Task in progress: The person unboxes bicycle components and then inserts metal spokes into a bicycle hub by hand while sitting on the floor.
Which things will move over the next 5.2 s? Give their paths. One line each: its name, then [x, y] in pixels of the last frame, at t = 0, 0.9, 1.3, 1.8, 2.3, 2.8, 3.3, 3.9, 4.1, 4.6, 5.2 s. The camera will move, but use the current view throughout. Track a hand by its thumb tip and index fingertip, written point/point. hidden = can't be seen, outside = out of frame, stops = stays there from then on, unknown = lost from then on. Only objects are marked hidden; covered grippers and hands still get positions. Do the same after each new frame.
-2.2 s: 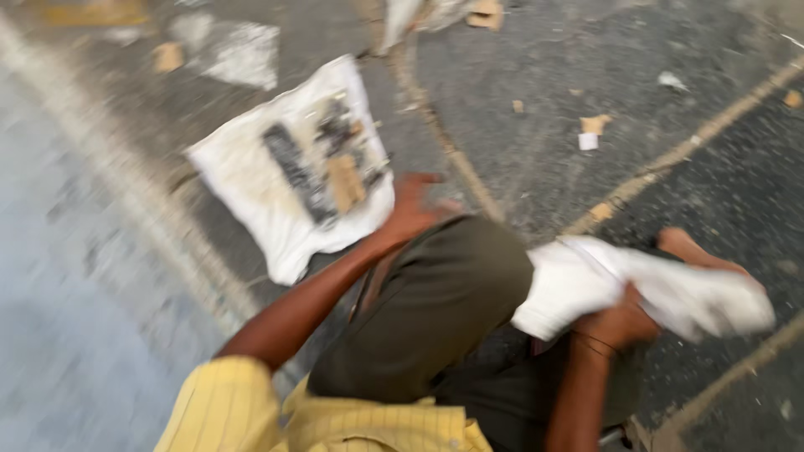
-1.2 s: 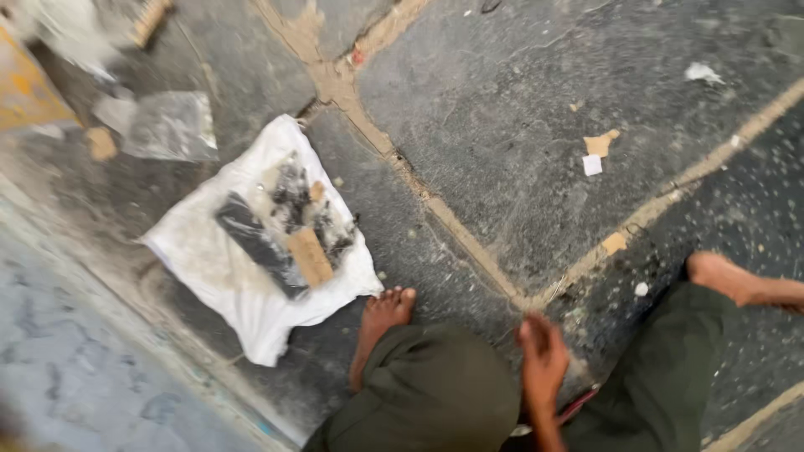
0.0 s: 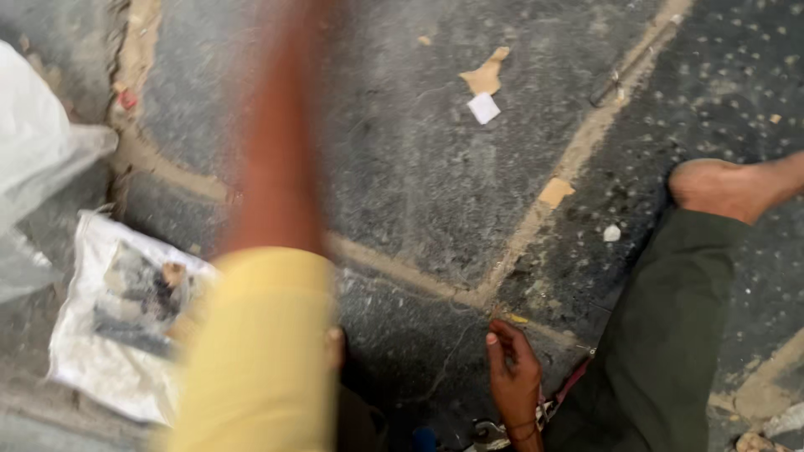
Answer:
brown cardboard piece: [210, 299] [210, 299] [210, 299] [210, 299] [191, 294] hidden hidden hidden hidden hidden hidden
bundle of black spokes: [136, 334] [136, 334] [136, 334] [136, 334] [136, 334] [136, 334] [125, 343] [136, 373] [142, 363] outside [93, 421]
long clear plastic sleeve: [136, 334] [136, 334] [136, 334] [136, 334] [136, 334] [136, 334] [125, 343] [136, 373] [142, 363] outside [93, 421]
left hand: [387, 235]/[392, 211] [104, 190]/[74, 165] [20, 205]/outside [276, 340]/[264, 307] [247, 288]/[199, 285] outside [111, 300]/[125, 313] [109, 356]/[125, 331] [125, 338]/[140, 313] [53, 372]/[72, 355] [91, 347]/[111, 344]
right hand: [487, 336]/[491, 323] [507, 284]/[508, 279] [512, 299]/[515, 292] [479, 348]/[481, 334] [501, 394]/[505, 374] [507, 385]/[519, 376] [523, 413]/[528, 392] outside outside outside/[180, 414] [226, 331]/[225, 334]

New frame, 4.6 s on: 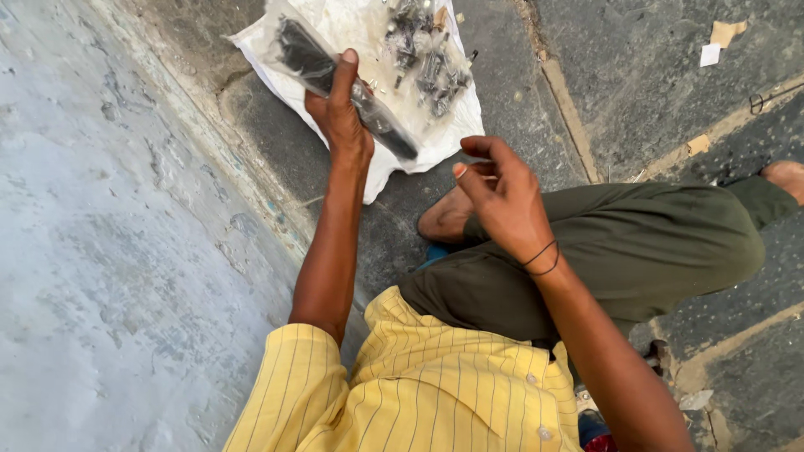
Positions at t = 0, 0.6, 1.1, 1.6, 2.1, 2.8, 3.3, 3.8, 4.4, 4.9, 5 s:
bundle of black spokes: [348, 90] [387, 114] [346, 92] [389, 113] [415, 136] [394, 114] [425, 142] [419, 144] [423, 152] stops
long clear plastic sleeve: [345, 88] [387, 114] [346, 91] [388, 111] [414, 134] [395, 113] [411, 113] [404, 109] [408, 121] [399, 112] [401, 112]
left hand: [348, 62]/[343, 63] [353, 69]/[356, 79] [349, 69]/[340, 67] [419, 107]/[392, 77] [429, 114]/[419, 123] [425, 101]/[408, 95] [383, 119]/[394, 116] [409, 94]/[418, 101] [399, 86]/[408, 87] [381, 61]/[392, 58] [394, 70]/[403, 69]
right hand: [457, 171]/[464, 146] [481, 118]/[458, 125] [459, 105]/[455, 107] [412, 91]/[419, 92] [416, 129]/[441, 143] [485, 84]/[496, 76] [421, 162]/[425, 173] [408, 161]/[410, 177] [409, 178]/[427, 188] [403, 186]/[420, 191] [406, 185]/[417, 192]

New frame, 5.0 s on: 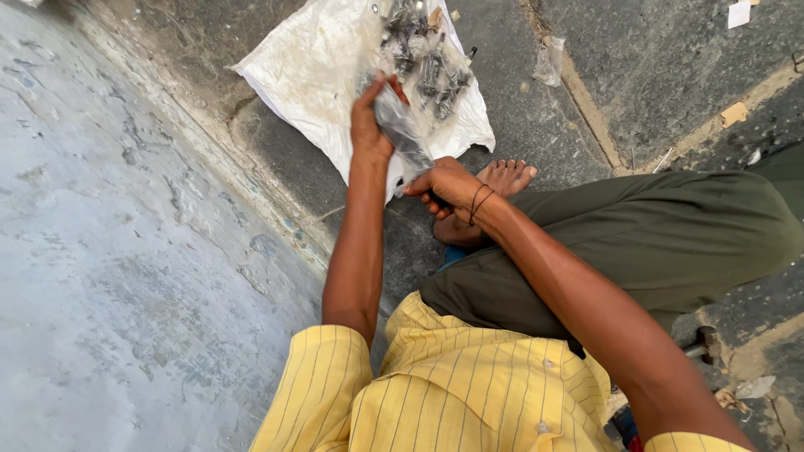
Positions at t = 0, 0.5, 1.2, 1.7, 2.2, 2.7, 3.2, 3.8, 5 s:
bundle of black spokes: [417, 156] [412, 170] [417, 158] [424, 159] [433, 168] [432, 179] [426, 177] [412, 171] [318, 86]
long clear plastic sleeve: [391, 116] [377, 126] [387, 123] [391, 125] [357, 91] [315, 60] outside stops
bunch of silver spoke nipples: hidden hidden hidden hidden hidden [315, 95] [317, 63] stops
left hand: [381, 76]/[391, 74] [331, 82]/[356, 78] [345, 96]/[384, 99] [346, 94]/[383, 88] [313, 74]/[326, 66] [294, 120]/[312, 125] [355, 97]/[358, 86] [377, 124]/[407, 128] [326, 56]/[331, 78]
right hand: [406, 187]/[418, 192] [420, 205]/[430, 199] [415, 191]/[437, 197] [436, 191]/[452, 187] [436, 207]/[454, 209] [445, 233]/[460, 222] [437, 224]/[460, 223] [427, 231]/[454, 218] [461, 126]/[459, 119]

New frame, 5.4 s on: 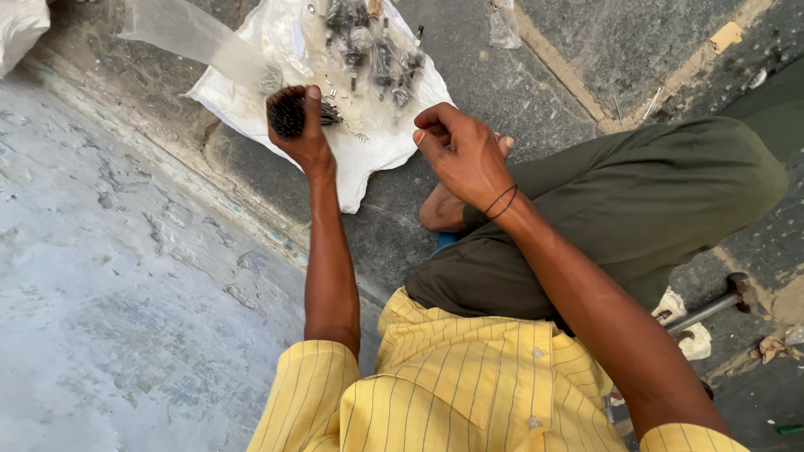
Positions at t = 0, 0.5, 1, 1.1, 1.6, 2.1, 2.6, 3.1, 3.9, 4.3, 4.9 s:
bundle of black spokes: [301, 114] [266, 107] [260, 107] [259, 111] [255, 112] [232, 116] [241, 113] [299, 89] [710, 397] outside [606, 191]
single black spoke: hidden [327, 135] [300, 43] [300, 43] [300, 43] [300, 43] [300, 43] [300, 43] [328, 87] hidden hidden
left hand: [311, 88]/[302, 92] [216, 77]/[232, 89] [233, 82]/[241, 84] [220, 83]/[235, 84] [194, 89]/[218, 91] [100, 92]/[151, 98] [104, 72]/[152, 89] [231, 20]/[263, 46] [300, 31]/[289, 28] [596, 208]/[590, 187] [522, 161]/[522, 145]
right hand: [419, 132]/[422, 121] [383, 125]/[386, 121] [366, 128]/[370, 118] [350, 144]/[333, 118] [353, 127]/[345, 91] [331, 136]/[343, 137] [352, 99]/[363, 74] [345, 149]/[331, 68] [707, 365]/[703, 360] [786, 262]/[741, 249] [589, 183]/[599, 192]

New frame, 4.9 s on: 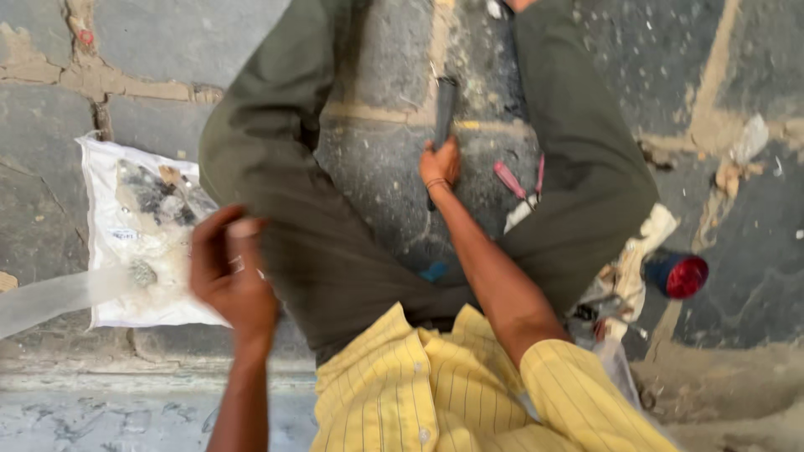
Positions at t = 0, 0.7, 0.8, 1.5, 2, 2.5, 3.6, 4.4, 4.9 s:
bundle of black spokes: [443, 132] [427, 85] [432, 84] [426, 107] stops
long clear plastic sleeve: [69, 295] [69, 295] [69, 295] [27, 304] [186, 210] [215, 206] [215, 189] [242, 175] outside
bunch of silver spoke nipples: [142, 272] [142, 272] [142, 272] [163, 242] [212, 190] [149, 243] [156, 235] stops
left hand: [242, 219]/[234, 205] [63, 273]/[13, 314] [47, 256]/[8, 301] outside [64, 285]/[78, 264] [167, 246]/[174, 223] [156, 236]/[184, 213] [120, 208]/[141, 206] outside
right hand: [425, 136]/[440, 136] [424, 94]/[453, 84] [437, 97]/[463, 87] [105, 219]/[108, 236] [178, 199]/[177, 203] [135, 257]/[126, 245] [128, 264]/[108, 248] [247, 196]/[239, 164] [438, 144]/[439, 134]

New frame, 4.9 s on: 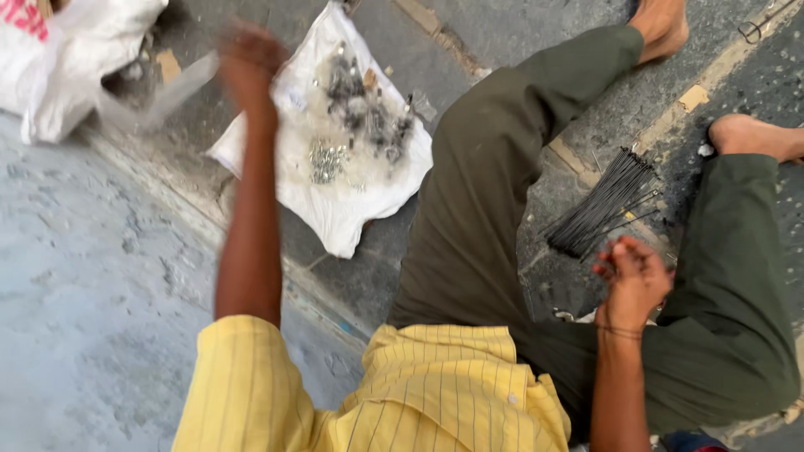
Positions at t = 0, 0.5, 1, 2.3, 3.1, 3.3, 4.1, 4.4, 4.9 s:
long clear plastic sleeve: [176, 94] [210, 108] stops
black bicycle hub: hidden [369, 97] [301, 110] [519, 232] [535, 209] [520, 214] [511, 197] [498, 195] [520, 205]
small clear plastic hub bag: hidden [369, 97] [299, 105] [525, 225] [535, 210] [518, 219] [508, 197] [495, 194] [486, 175]
left hand: [260, 15]/[266, 15] [416, 97]/[407, 95] [264, 88]/[279, 85] [518, 232]/[535, 222] [528, 199]/[522, 200] [525, 198]/[519, 199] [502, 176]/[493, 162] [487, 176]/[475, 176] [472, 152]/[463, 150]
right hand: [619, 244]/[625, 237] [561, 262]/[558, 257] [566, 252]/[564, 246] [520, 210]/[514, 206] [551, 219]/[551, 216] [537, 228]/[535, 226] [528, 213]/[532, 204] [512, 211]/[519, 206] [517, 220]/[525, 214]

